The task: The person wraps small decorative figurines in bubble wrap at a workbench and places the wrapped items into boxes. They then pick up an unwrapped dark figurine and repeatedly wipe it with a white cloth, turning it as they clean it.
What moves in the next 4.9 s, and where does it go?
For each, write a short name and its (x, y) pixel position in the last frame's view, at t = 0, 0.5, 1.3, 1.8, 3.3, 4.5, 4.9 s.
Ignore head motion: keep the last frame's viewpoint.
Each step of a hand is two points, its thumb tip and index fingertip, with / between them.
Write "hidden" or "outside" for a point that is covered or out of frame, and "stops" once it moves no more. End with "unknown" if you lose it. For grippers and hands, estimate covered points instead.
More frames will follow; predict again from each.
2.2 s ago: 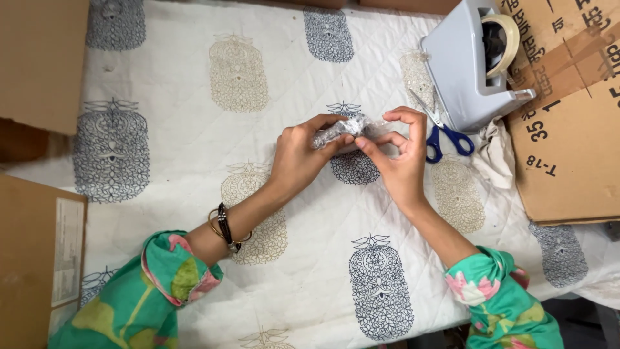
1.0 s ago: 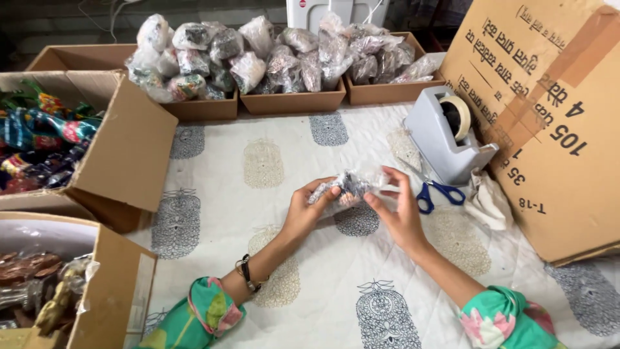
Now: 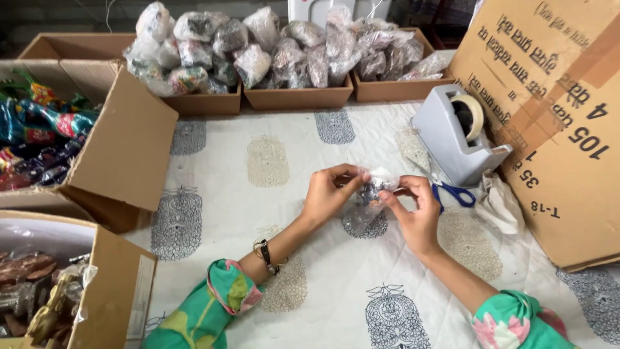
left hand: (366, 180)/(364, 174) (358, 179)/(361, 173) (364, 204)/(375, 193) (367, 207)/(375, 196) (370, 205)/(373, 189) (342, 181)/(345, 169) (367, 200)/(368, 185)
right hand: (382, 195)/(397, 183) (376, 201)/(367, 190) (384, 198)/(405, 179) (384, 200)/(385, 192) (382, 202)/(394, 188) (404, 186)/(408, 174) (400, 188)/(398, 177)

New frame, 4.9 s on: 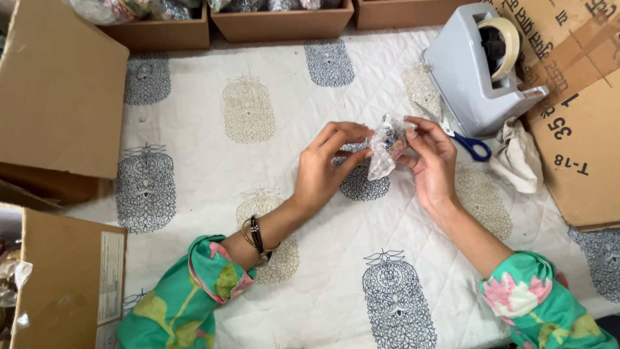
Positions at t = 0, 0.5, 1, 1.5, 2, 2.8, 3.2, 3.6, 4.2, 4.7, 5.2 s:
small bubble-wrapped figurine: (387, 144) (388, 152) (383, 154) (380, 158) (370, 148) (374, 148) (371, 148) (373, 154) (373, 147) (363, 143) (358, 140)
left hand: (369, 153)/(371, 133) (377, 165)/(377, 154) (380, 169)/(373, 122) (380, 174)/(371, 144) (362, 156)/(357, 133) (366, 160)/(366, 138) (378, 165)/(378, 131) (374, 164)/(375, 144) (367, 157)/(367, 142) (364, 152)/(365, 141) (361, 145)/(358, 132)
right hand: (410, 135)/(407, 121) (401, 139)/(398, 125) (398, 142)/(394, 129) (393, 145)/(389, 131) (379, 159)/(378, 126) (376, 158)/(383, 127) (381, 152)/(386, 131) (378, 155)/(383, 137) (402, 136)/(394, 123) (549, 64)/(550, 62) (521, 76)/(527, 86)

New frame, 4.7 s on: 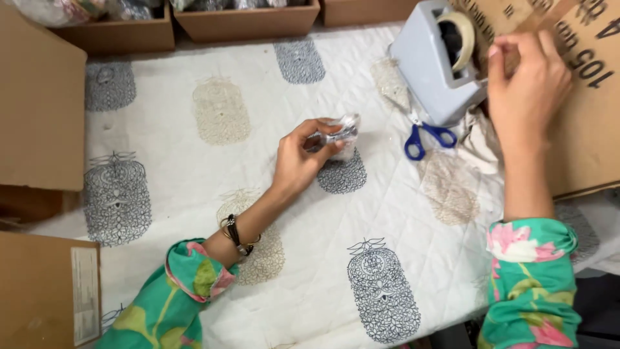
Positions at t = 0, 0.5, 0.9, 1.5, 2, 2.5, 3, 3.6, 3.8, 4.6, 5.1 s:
left hand: (340, 145)/(340, 134) (337, 139)/(333, 127) (336, 139)/(333, 125) (336, 139)/(333, 125) (336, 140)/(332, 123) (336, 140)/(332, 124) (339, 147)/(340, 129) (335, 142)/(335, 125) (335, 143)/(335, 124) (334, 135)/(331, 120) (329, 131)/(326, 118)
right hand: (499, 55)/(500, 53) (477, 67)/(483, 76) (486, 63)/(491, 62) (491, 75)/(503, 66) (499, 89)/(502, 86) (497, 94)/(502, 91) (481, 74)/(491, 64) (347, 122)/(356, 112) (346, 120)/(354, 111) (341, 115)/(357, 108) (338, 113)/(332, 104)

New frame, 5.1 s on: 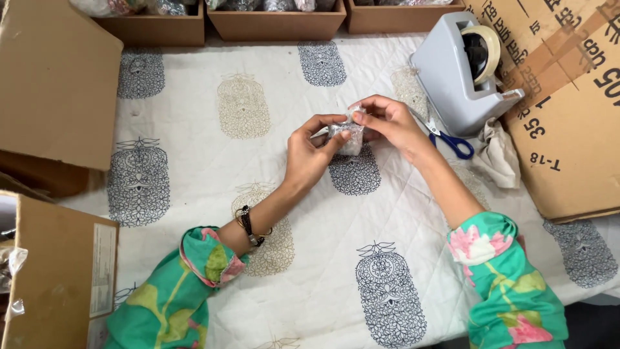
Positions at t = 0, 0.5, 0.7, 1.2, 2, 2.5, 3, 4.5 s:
right hand: (356, 116)/(352, 108) (517, 47)/(522, 41) (522, 63)/(534, 67) (508, 74)/(521, 77) (518, 74)/(520, 67) (518, 83)/(538, 65) (521, 97)/(527, 91) (534, 112)/(537, 104)

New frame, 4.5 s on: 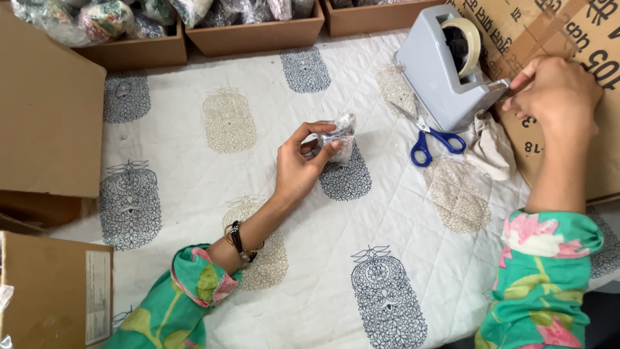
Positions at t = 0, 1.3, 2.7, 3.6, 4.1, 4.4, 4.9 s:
small bubble-wrapped figurine: (337, 138) (345, 159) (344, 166) (347, 164) (342, 147) (337, 142) (336, 146)
left hand: (338, 142)/(335, 130) (347, 161)/(347, 144) (349, 167)/(354, 152) (348, 167)/(353, 151) (341, 160)/(322, 122) (343, 157)/(317, 119) (341, 147)/(306, 110)
right hand: (519, 100)/(521, 92) (357, 153)/(359, 140) (357, 163)/(370, 129) (360, 158)/(366, 145) (357, 148)/(354, 128) (355, 144)/(355, 125) (356, 164)/(349, 134)

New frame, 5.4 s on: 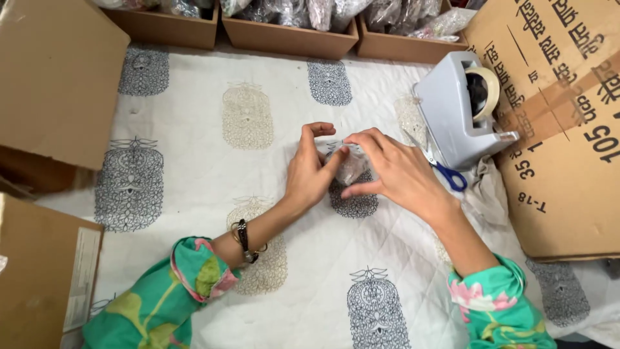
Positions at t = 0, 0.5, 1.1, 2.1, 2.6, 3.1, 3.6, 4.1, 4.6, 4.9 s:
small bubble-wrapped figurine: (351, 164) (348, 142) (348, 129) outside outside stops
white cloth: (487, 194) (487, 194) (487, 194) (487, 194) (487, 194) (491, 182) (496, 167) (372, 169) (352, 166) (357, 179)
left hand: (343, 150)/(324, 128) (331, 133)/(319, 123) (349, 140)/(333, 110) outside outside (373, 179)/(385, 156) (369, 156)/(368, 135) (362, 175)/(375, 159) (398, 116)/(436, 101) outside
right hand: (343, 192)/(350, 141) (359, 167)/(361, 134) (374, 131)/(356, 123) (345, 143)/(340, 137) (347, 145)/(349, 144) (448, 116)/(461, 119) (515, 171)/(515, 155) (382, 165)/(380, 160) (349, 186)/(351, 167) (353, 201)/(351, 179)

